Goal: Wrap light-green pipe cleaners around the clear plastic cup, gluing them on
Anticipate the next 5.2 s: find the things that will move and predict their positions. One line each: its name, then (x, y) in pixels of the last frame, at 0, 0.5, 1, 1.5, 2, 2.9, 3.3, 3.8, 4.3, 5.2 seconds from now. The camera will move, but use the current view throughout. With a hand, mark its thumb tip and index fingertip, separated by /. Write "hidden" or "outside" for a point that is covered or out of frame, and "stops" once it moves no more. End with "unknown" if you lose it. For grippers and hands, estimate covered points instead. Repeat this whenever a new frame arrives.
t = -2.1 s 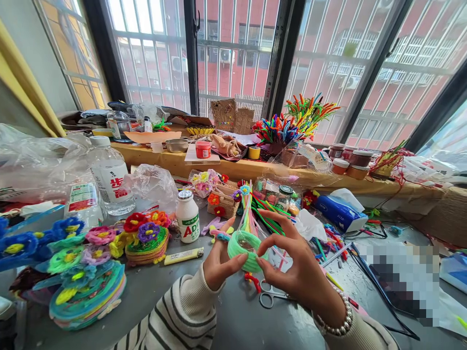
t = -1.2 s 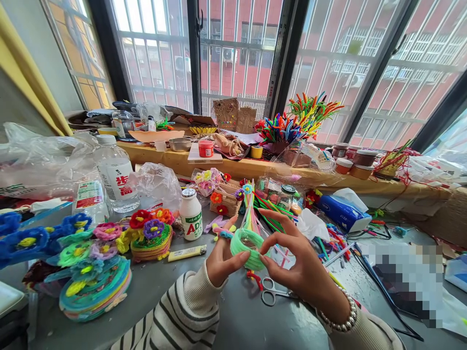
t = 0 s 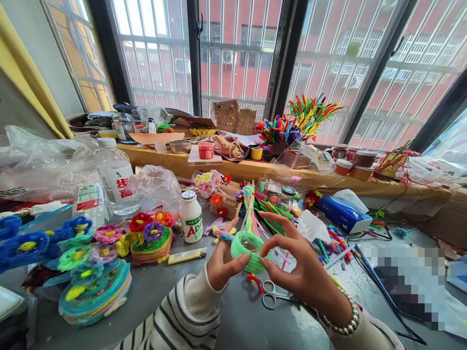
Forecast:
clear plastic cup wrapped in light-green pipe cleaners: (250, 252) (249, 251) (249, 251) (249, 251) (251, 250) (249, 239) (251, 237) (257, 241) (268, 223) (266, 238)
left hand: (247, 253)/(233, 217) (247, 252)/(232, 217) (246, 252)/(232, 218) (246, 252)/(233, 219) (244, 244)/(236, 219) (256, 257)/(240, 220) (253, 256)/(241, 217) (257, 264)/(247, 224) (241, 234)/(242, 239) (235, 228)/(231, 232)
right hand: (265, 262)/(262, 260) (266, 261)/(262, 260) (266, 262)/(262, 261) (264, 261)/(261, 261) (265, 253)/(262, 255) (267, 239)/(262, 243) (267, 239)/(267, 245) (270, 237)/(269, 242) (269, 218)/(271, 219) (253, 223)/(263, 229)

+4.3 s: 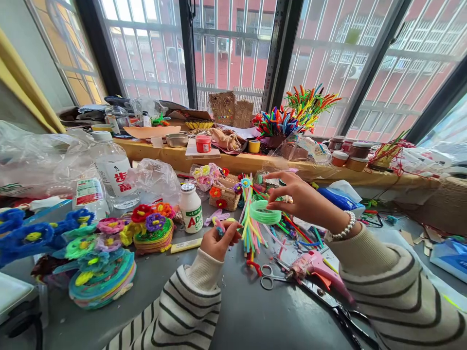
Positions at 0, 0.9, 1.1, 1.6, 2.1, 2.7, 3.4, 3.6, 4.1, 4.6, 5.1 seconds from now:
clear plastic cup wrapped in light-green pipe cleaners: (266, 212) (263, 226) (265, 229) (248, 221) (252, 218) (255, 224) stops
left hand: (240, 223)/(241, 228) (233, 218)/(230, 222) (235, 217)/(234, 223) (243, 225)/(244, 224) (241, 237)/(243, 214) (245, 244)/(244, 213) (245, 245)/(244, 213) (245, 247)/(247, 217) (244, 247)/(246, 221) (245, 247)/(248, 222) (240, 244)/(249, 225)
right hand: (266, 207)/(268, 208) (251, 212)/(261, 218) (252, 216)/(262, 222) (243, 242)/(246, 237) (267, 228)/(273, 207) (271, 226)/(270, 214) (271, 228)/(271, 217) (271, 230)/(272, 218) (269, 233)/(272, 219) (268, 234)/(271, 220) (265, 243)/(272, 217)

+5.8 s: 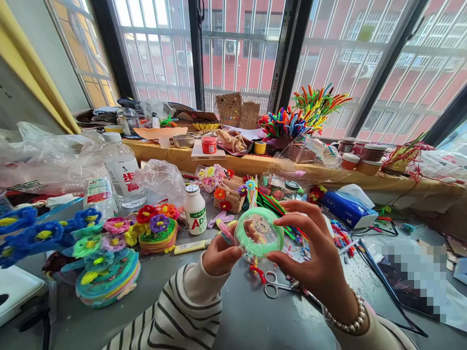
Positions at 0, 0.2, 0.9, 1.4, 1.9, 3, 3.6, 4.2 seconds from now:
clear plastic cup wrapped in light-green pipe cleaners: (259, 233) (260, 234) (265, 231) (257, 238) (255, 238) (253, 239) (243, 229) (225, 216)
left hand: (242, 249)/(252, 228) (238, 243)/(251, 225) (239, 233)/(244, 226) (250, 241)/(254, 242) (249, 241)/(251, 246) (246, 241)/(245, 244) (234, 229)/(233, 234) (217, 219)/(214, 222)
right hand: (266, 253)/(276, 227) (263, 259)/(274, 223) (260, 248)/(268, 211) (257, 246)/(256, 218) (258, 247)/(255, 219) (256, 250)/(252, 220) (306, 221)/(311, 229) (271, 225)/(271, 227)

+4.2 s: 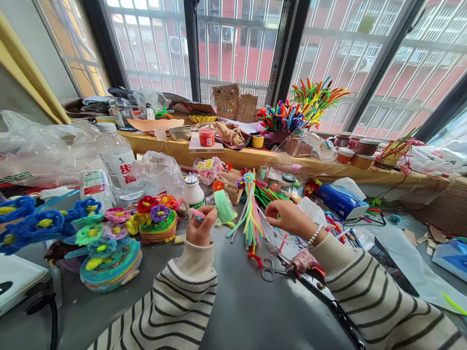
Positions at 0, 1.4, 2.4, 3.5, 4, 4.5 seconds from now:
clear plastic cup wrapped in light-green pipe cleaners: (223, 206) (225, 214) (227, 258) stops
single light-green pipe cleaner: hidden (251, 215) (255, 216) (250, 199) (235, 183) (267, 193)
bundle of pastel pipe cleaners: (252, 213) (273, 228) (276, 228) hidden hidden (273, 213)
left hand: (216, 209)/(213, 212) (228, 220)/(226, 223) (238, 230)/(238, 225) (216, 200)/(219, 201) (184, 179)/(194, 181) (225, 208)/(223, 212)
right hand: (268, 216)/(268, 217) (253, 217)/(255, 216) (253, 214)/(255, 216) unknown

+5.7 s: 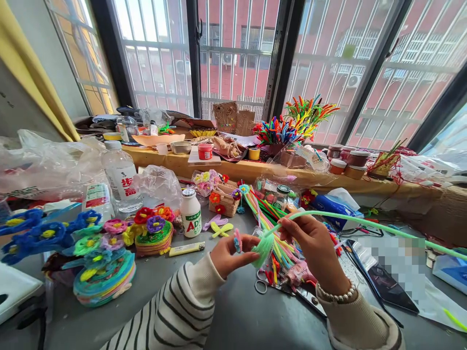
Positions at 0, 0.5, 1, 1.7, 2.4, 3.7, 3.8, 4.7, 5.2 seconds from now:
clear plastic cup wrapped in light-green pipe cleaners: (263, 250) (257, 277) (259, 269) (253, 254) (246, 256) (250, 255) (250, 255) (255, 253) (261, 260)
single light-green pipe cleaner: (347, 218) (327, 219) (336, 220) (292, 210) (286, 213) (290, 213) (291, 212) (275, 216) (267, 213)
left hand: (259, 259)/(261, 247) (255, 259)/(257, 255) (258, 267)/(258, 273) (248, 247)/(250, 254) (249, 247)/(245, 258) (247, 253)/(248, 264) (246, 250)/(246, 265) (252, 264)/(248, 269) (254, 278)/(252, 279)
right hand: (281, 222)/(280, 230) (271, 223)/(270, 232) (276, 221)/(275, 226) (268, 225)/(266, 232) (260, 234)/(258, 240) (258, 236)/(256, 240) (258, 236)/(257, 241) (265, 231)/(267, 244) (266, 232)/(270, 243)

